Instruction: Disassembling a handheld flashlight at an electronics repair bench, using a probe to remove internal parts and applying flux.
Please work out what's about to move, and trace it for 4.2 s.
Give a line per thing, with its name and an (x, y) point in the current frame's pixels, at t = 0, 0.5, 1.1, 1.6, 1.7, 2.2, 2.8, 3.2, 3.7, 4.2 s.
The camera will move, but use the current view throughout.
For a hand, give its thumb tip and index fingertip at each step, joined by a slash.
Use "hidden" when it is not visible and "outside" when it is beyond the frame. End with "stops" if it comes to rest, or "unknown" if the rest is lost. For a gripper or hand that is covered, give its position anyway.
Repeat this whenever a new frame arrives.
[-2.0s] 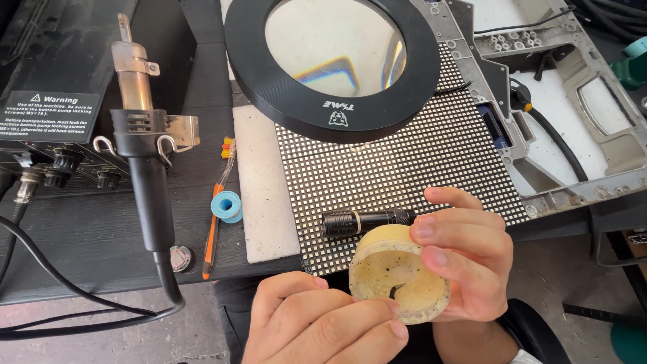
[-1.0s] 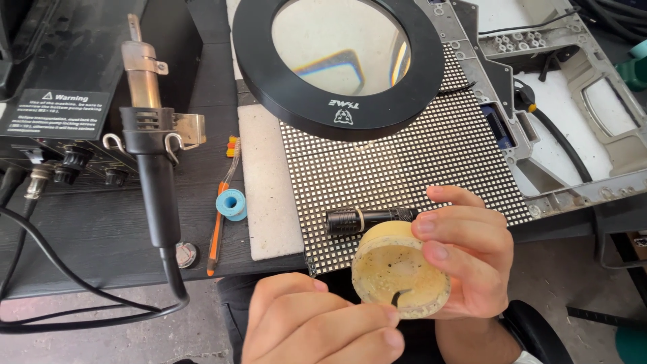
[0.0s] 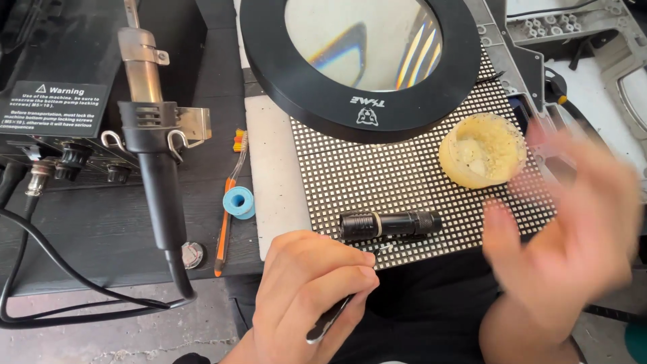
curved metal tweezers: (334, 311) (333, 295) (329, 293) (326, 300) (329, 296) (340, 293) (334, 299) (306, 286) (292, 282) (313, 286)
left hand: (365, 278)/(368, 280) (370, 266)/(366, 261) (365, 265)/(365, 261) (366, 266)/(362, 266) (367, 264)/(365, 262) (371, 263)/(373, 259) (367, 264)/(367, 262) (336, 268)/(320, 264) (322, 266)/(306, 256) (333, 245)/(344, 232)
right hand: (488, 198)/(509, 182) (400, 241)/(403, 226) (405, 234)/(406, 223) (403, 237)/(406, 227) (405, 236)/(405, 228) (408, 236)/(399, 232) (409, 243)/(389, 233) (405, 250)/(388, 235) (399, 241)/(390, 228) (403, 242)/(403, 223)

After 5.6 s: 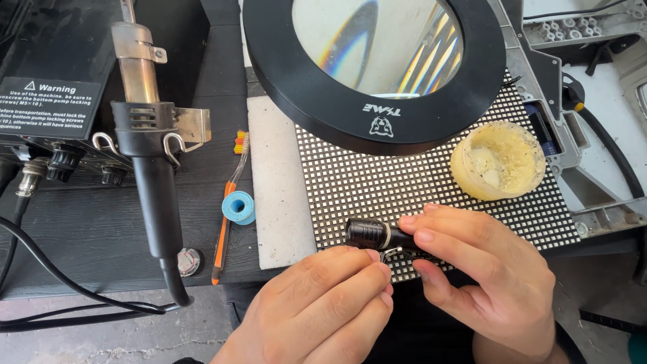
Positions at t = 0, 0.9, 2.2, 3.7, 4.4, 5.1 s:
curved metal tweezers: (388, 254) (392, 251) (335, 339) (397, 251) (404, 253) (397, 252)
left hand: (387, 289)/(382, 294) (389, 295)/(387, 291) (360, 295)/(382, 280) (382, 295)/(391, 289) (396, 291)/(399, 297) (390, 289)/(393, 295)
right hand: (420, 261)/(418, 237) (421, 259)/(406, 239) (408, 254)/(403, 233) (410, 251)/(423, 227) (414, 259)/(418, 242) (412, 255)/(414, 244)

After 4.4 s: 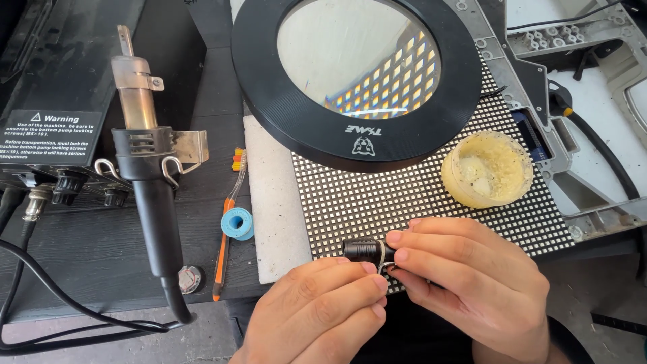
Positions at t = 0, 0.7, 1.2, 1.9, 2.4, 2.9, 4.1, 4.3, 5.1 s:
right hand: (396, 271)/(398, 254) (394, 267)/(394, 256) (392, 268)/(397, 252) (394, 269)/(403, 251) (392, 268)/(402, 249) (393, 270)/(409, 266) stops

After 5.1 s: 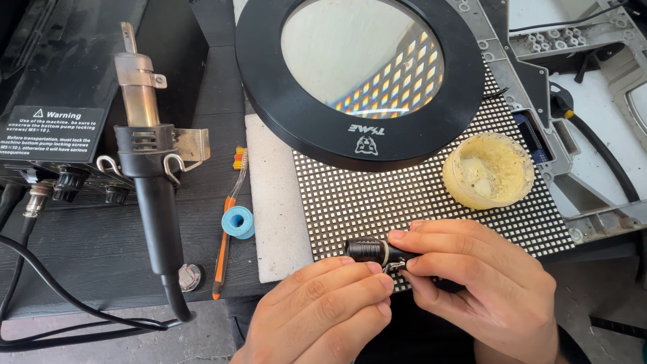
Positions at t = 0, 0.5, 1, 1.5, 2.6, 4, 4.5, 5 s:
curved metal tweezers: (391, 266) (392, 267) (375, 275) (319, 300) (334, 307) (335, 328) outside outside
black flashlight: (391, 252) (393, 252) (391, 255) (386, 256) (387, 261) (392, 266) (380, 277) (379, 277)
left hand: (378, 309)/(386, 309) (378, 309)/(386, 309) (360, 329)/(364, 319) (357, 275)/(354, 249) (373, 284)/(366, 268) (376, 297)/(372, 281) (356, 332)/(349, 298) outside/(98, 324)
right hand: (403, 267)/(409, 266) (402, 268)/(410, 265) (408, 274)/(425, 247) (402, 280)/(421, 258) (591, 176)/(579, 129) (551, 203)/(541, 156) (646, 275)/(631, 277) unknown

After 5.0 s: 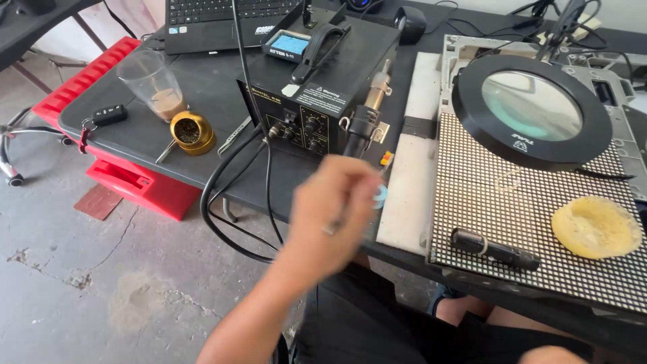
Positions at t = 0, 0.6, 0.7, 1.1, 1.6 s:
curved metal tweezers: (334, 224) (320, 177) (322, 179) hidden hidden
left hand: (371, 184)/(376, 176) (316, 183)/(316, 178) (323, 182)/(324, 179) (362, 194)/(379, 175) (397, 209)/(403, 185)

